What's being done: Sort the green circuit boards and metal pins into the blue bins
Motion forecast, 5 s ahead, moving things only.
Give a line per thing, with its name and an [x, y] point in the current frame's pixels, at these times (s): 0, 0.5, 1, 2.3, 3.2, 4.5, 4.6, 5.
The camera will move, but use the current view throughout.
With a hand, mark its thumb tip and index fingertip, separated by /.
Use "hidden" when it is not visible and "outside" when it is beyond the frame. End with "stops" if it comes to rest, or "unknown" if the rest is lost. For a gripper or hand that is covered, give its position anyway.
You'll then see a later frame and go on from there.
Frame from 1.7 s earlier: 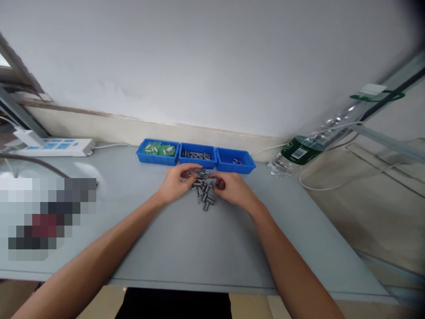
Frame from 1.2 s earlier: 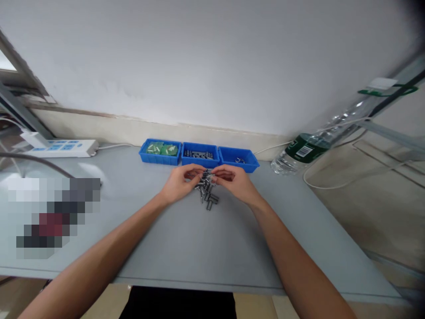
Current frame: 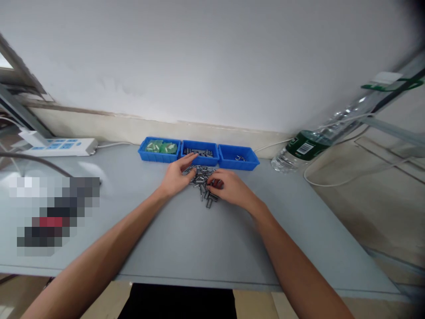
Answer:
thick metal pin: hidden [213, 184] [208, 172] hidden hidden hidden hidden hidden
left hand: [197, 170]/[199, 154] [198, 174]/[206, 171] [207, 173]/[209, 169] [198, 177]/[204, 176] [203, 176]/[206, 178] [198, 169]/[200, 169] [200, 171]/[201, 170] [197, 170]/[202, 169]
right hand: [210, 186]/[209, 188] [215, 188]/[209, 184] [210, 173]/[213, 170] [216, 184]/[208, 182] [208, 177]/[208, 174] [210, 172]/[209, 165] [208, 176]/[206, 167] [212, 169]/[209, 167]

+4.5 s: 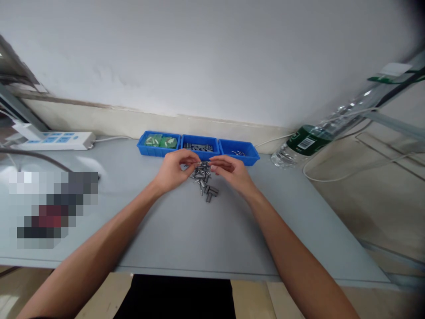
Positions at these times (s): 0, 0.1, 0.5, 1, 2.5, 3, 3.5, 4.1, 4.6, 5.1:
thin metal pin: hidden hidden hidden hidden hidden hidden hidden [194, 164] [205, 165] hidden
left hand: [198, 164]/[200, 163] [201, 165]/[202, 164] [197, 165]/[202, 163] [186, 171]/[192, 174] [204, 170]/[202, 165] [184, 175]/[194, 173] [186, 172]/[192, 171] [193, 164]/[194, 165] [199, 167]/[202, 162] unknown
right hand: [210, 167]/[209, 160] [208, 170]/[207, 161] [212, 164]/[209, 162] [219, 159]/[220, 145] [208, 171]/[206, 167] [227, 156]/[229, 146] [225, 157]/[226, 150] [217, 161]/[216, 157] [212, 165]/[209, 163] [227, 156]/[228, 145]

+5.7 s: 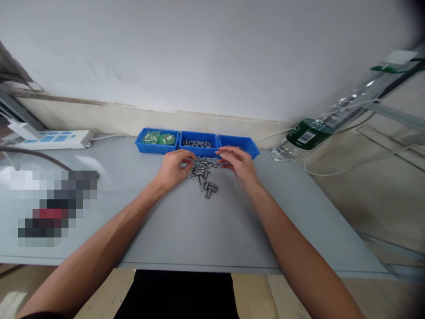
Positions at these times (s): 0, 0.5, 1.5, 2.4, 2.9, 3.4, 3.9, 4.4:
thin metal pin: [194, 160] [205, 162] hidden hidden hidden hidden hidden hidden
left hand: [193, 162]/[196, 161] [198, 162]/[201, 157] [182, 166]/[189, 164] [195, 161]/[201, 156] [182, 169]/[192, 171] [182, 165]/[194, 162] [201, 162]/[202, 162] [202, 163]/[201, 164]
right hand: [219, 154]/[219, 149] [209, 163]/[208, 160] [221, 152]/[220, 146] [212, 159]/[210, 157] [224, 152]/[224, 141] [220, 153]/[219, 147] [209, 162]/[207, 157] [211, 161]/[209, 159]

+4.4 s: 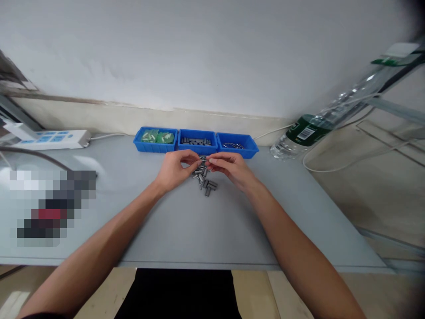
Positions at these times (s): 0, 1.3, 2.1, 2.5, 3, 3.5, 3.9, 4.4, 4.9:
left hand: [201, 162]/[200, 162] [191, 164]/[192, 166] [181, 172]/[184, 160] [177, 174]/[187, 164] [197, 160]/[193, 159] [197, 164]/[196, 164] [185, 173]/[185, 173] [188, 167]/[191, 168] [193, 166]/[194, 165]
right hand: [210, 159]/[208, 157] [222, 151]/[221, 148] [224, 149]/[222, 144] [221, 151]/[220, 146] [206, 164]/[205, 159] [207, 162]/[205, 159] [227, 150]/[227, 140] [218, 153]/[217, 150] [204, 167]/[202, 162]

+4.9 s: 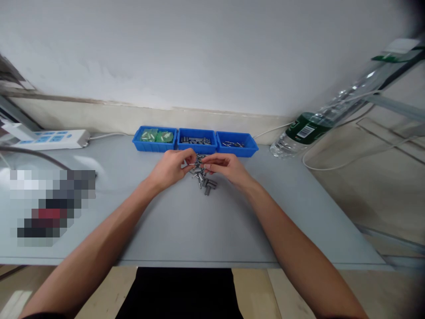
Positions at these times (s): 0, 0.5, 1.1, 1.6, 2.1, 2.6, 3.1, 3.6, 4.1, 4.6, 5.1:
thin metal pin: hidden hidden hidden [197, 164] [210, 155] hidden hidden hidden hidden hidden hidden
thin metal pin: hidden hidden hidden hidden hidden hidden [201, 163] [208, 157] hidden hidden hidden
left hand: [192, 165]/[193, 164] [196, 174]/[194, 170] [189, 170]/[190, 172] [192, 164]/[191, 165] [193, 171]/[193, 169] [188, 170]/[189, 174] [196, 165]/[194, 165] [194, 165]/[196, 166] [192, 174]/[199, 175] [192, 172]/[192, 173] [201, 164]/[200, 163]
right hand: [204, 166]/[201, 161] [219, 151]/[219, 143] [219, 151]/[219, 145] [203, 166]/[201, 161] [213, 154]/[211, 151] [223, 148]/[224, 142] [205, 163]/[204, 160] [211, 157]/[209, 155] [225, 149]/[224, 140] [220, 150]/[219, 146] [204, 165]/[204, 161]

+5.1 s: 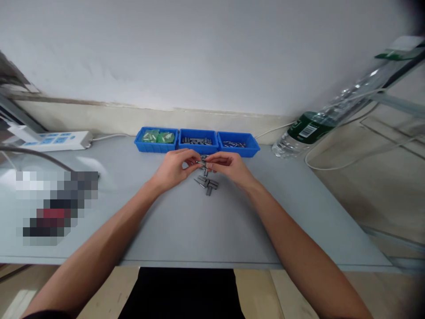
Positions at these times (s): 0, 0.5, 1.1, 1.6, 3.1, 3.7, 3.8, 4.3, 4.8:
thick metal pin: hidden hidden hidden hidden [213, 178] [211, 172] [211, 170] [205, 166] hidden
left hand: [202, 165]/[201, 163] [191, 153]/[197, 142] [195, 162]/[203, 162] [204, 163]/[200, 160] [181, 160]/[185, 159] [189, 151]/[194, 148] [195, 158]/[198, 155] [205, 167]/[203, 163] [195, 152]/[195, 138]
right hand: [206, 165]/[205, 161] [207, 171]/[206, 169] [211, 173]/[207, 168] [208, 165]/[207, 159] [216, 185]/[211, 178] [211, 178]/[209, 173] [209, 175]/[208, 169] [207, 169]/[209, 164] [214, 185]/[215, 180]

